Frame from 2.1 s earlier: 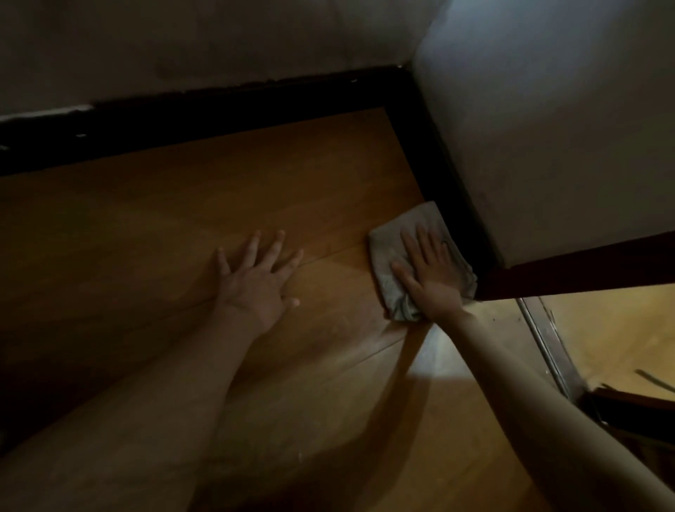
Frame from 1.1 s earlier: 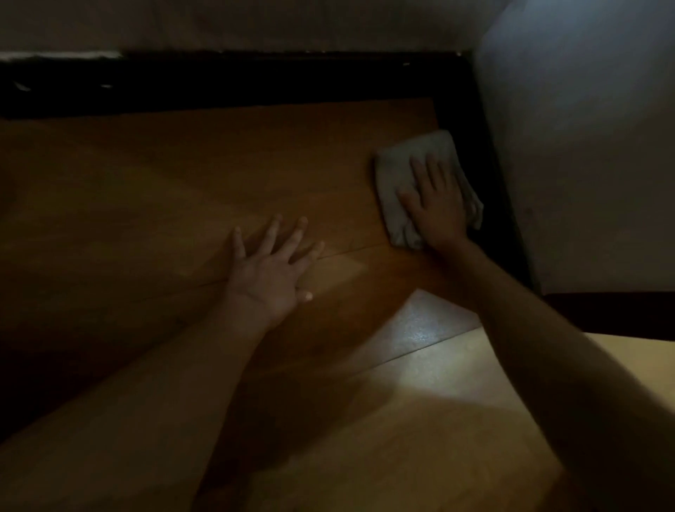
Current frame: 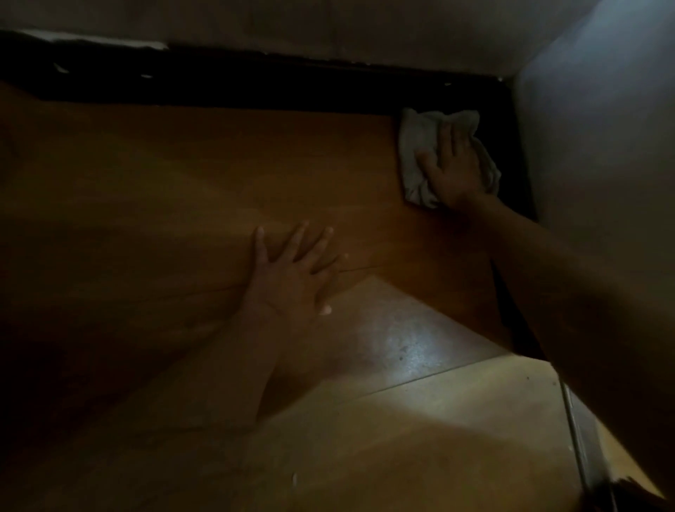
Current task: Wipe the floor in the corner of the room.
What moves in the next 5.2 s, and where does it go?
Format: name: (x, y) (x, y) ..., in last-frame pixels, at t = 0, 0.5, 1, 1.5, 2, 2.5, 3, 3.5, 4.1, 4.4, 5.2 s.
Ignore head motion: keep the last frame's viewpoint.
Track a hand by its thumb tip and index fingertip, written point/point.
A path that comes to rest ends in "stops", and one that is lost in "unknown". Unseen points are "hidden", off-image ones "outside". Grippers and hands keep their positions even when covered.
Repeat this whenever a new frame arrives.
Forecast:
grey cleaning rag: (445, 158) (445, 162) (440, 169) (445, 153) (437, 150) (440, 153) (426, 158) (426, 157) (427, 161) (321, 157) (320, 153)
left hand: (336, 300)/(350, 246) (335, 301)/(349, 246) (335, 300)/(350, 245) (335, 301)/(351, 247) (336, 301)/(352, 247) (336, 299)/(349, 246) (336, 300)/(350, 245) (336, 300)/(351, 245) (330, 297)/(341, 247) (305, 296)/(311, 247) (271, 315)/(261, 257)
right hand: (421, 147)/(448, 126) (423, 157)/(450, 132) (418, 160)/(449, 139) (420, 139)/(453, 133) (413, 131)/(440, 130) (418, 144)/(439, 120) (404, 149)/(428, 117) (402, 151)/(430, 121) (402, 163)/(421, 132) (307, 175)/(288, 143) (291, 169)/(295, 135)

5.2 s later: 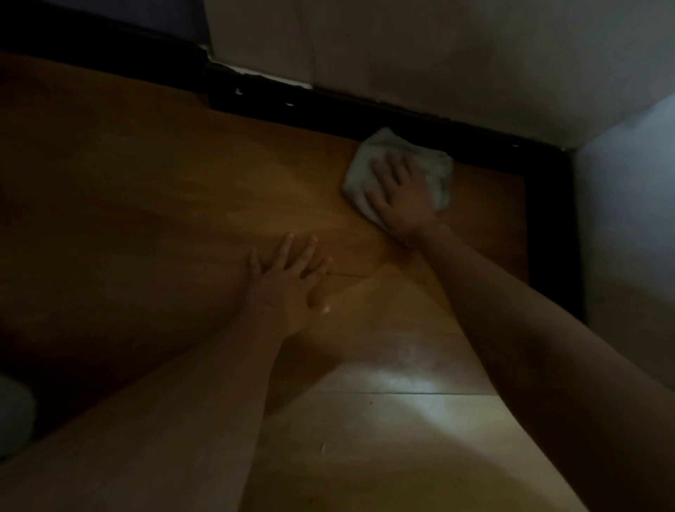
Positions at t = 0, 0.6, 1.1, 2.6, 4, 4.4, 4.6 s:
grey cleaning rag: (397, 182) (348, 175) (317, 167) (277, 169) (313, 163) (227, 152) (296, 163)
left hand: (332, 302)/(333, 253) (330, 304)/(334, 252) (330, 303)/(334, 252) (319, 294)/(322, 250) (249, 317)/(252, 262) stops
right hand: (372, 189)/(378, 165) (331, 191)/(333, 162) (303, 179)/(301, 157) (268, 186)/(263, 158) (296, 169)/(298, 147) (215, 164)/(217, 141) (280, 174)/(288, 148)

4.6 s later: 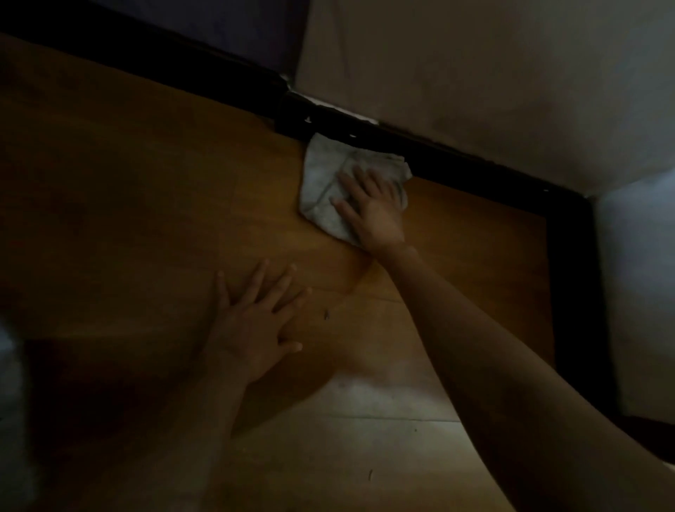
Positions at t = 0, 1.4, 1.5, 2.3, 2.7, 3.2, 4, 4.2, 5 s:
grey cleaning rag: (351, 189) (305, 176) (326, 182) (403, 200) (409, 205) (326, 187) (224, 162) (226, 143) (226, 148)
left hand: (307, 339)/(311, 280) (305, 340)/(315, 282) (304, 339)/(314, 282) (303, 340)/(316, 284) (304, 340)/(317, 283) (305, 338)/(314, 282) (249, 324)/(240, 258) stops
right hand: (338, 198)/(343, 174) (282, 188)/(289, 158) (311, 193)/(315, 162) (390, 209)/(396, 186) (395, 214)/(397, 191) (311, 201)/(313, 169) (201, 176)/(227, 140) (205, 149)/(232, 116) (207, 153)/(236, 121)

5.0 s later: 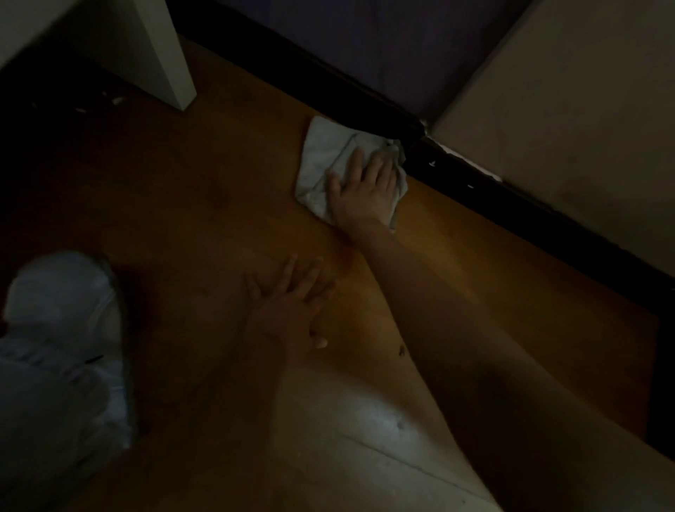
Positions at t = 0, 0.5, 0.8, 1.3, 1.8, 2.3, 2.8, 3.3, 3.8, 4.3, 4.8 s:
grey cleaning rag: (350, 173) (349, 175) (346, 171) (327, 173) (322, 162) (259, 127) (292, 143) (273, 136) (283, 136) (291, 137) (278, 135)
left hand: (329, 337)/(340, 273) (329, 336)/(341, 273) (330, 336)/(341, 272) (330, 328)/(337, 268) (303, 320)/(297, 261) (305, 318)/(298, 257) stops
right hand: (334, 175)/(364, 152) (335, 175)/(366, 151) (332, 170)/(364, 147) (313, 173)/(329, 139) (324, 171)/(314, 140) (251, 147)/(254, 119) (276, 169)/(284, 129) (263, 153)/(265, 116) (269, 157)/(275, 120) (277, 159)/(282, 124) (264, 154)/(269, 119)

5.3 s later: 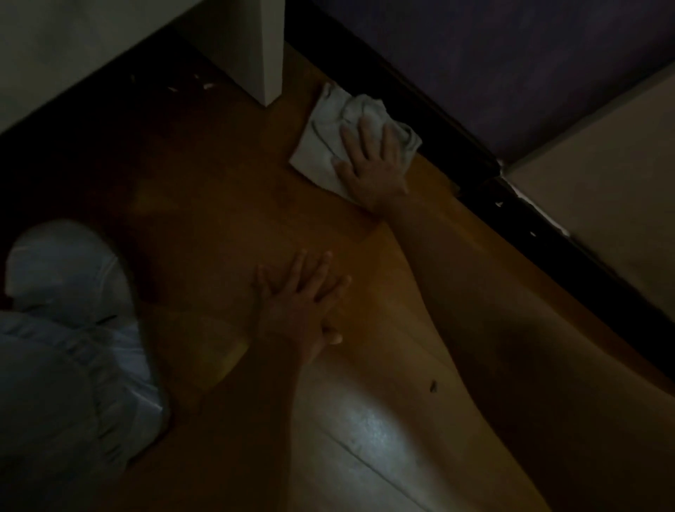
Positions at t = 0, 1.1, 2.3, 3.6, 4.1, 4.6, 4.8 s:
grey cleaning rag: (354, 143) (314, 108) (327, 118) (344, 125) (410, 215) (406, 232) (405, 247)
left hand: (345, 330)/(353, 269) (345, 329)/(353, 267) (345, 327)/(352, 266) (336, 311)/(342, 258) (335, 320)/(339, 263) (335, 318)/(336, 261) (343, 297)/(339, 243)
right hand: (336, 162)/(349, 129) (298, 124)/(307, 88) (312, 157)/(322, 124) (333, 154)/(344, 122) (403, 256)/(414, 225) (376, 241)/(403, 204) (387, 258)/(407, 221)

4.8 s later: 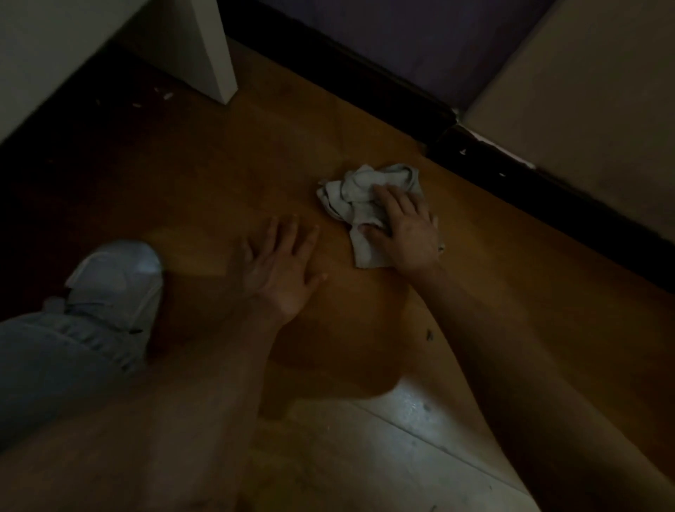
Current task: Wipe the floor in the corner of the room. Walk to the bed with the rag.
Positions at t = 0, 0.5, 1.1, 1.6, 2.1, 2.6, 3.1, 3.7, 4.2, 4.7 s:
grey cleaning rag: (380, 211) (378, 188) (437, 215) hidden hidden hidden hidden hidden hidden hidden
left hand: (327, 267)/(315, 218) (340, 205)/(332, 168) (268, 239)/(264, 189) unknown
right hand: (365, 225)/(377, 186) (381, 195)/(387, 168) (465, 229)/(467, 207) unknown

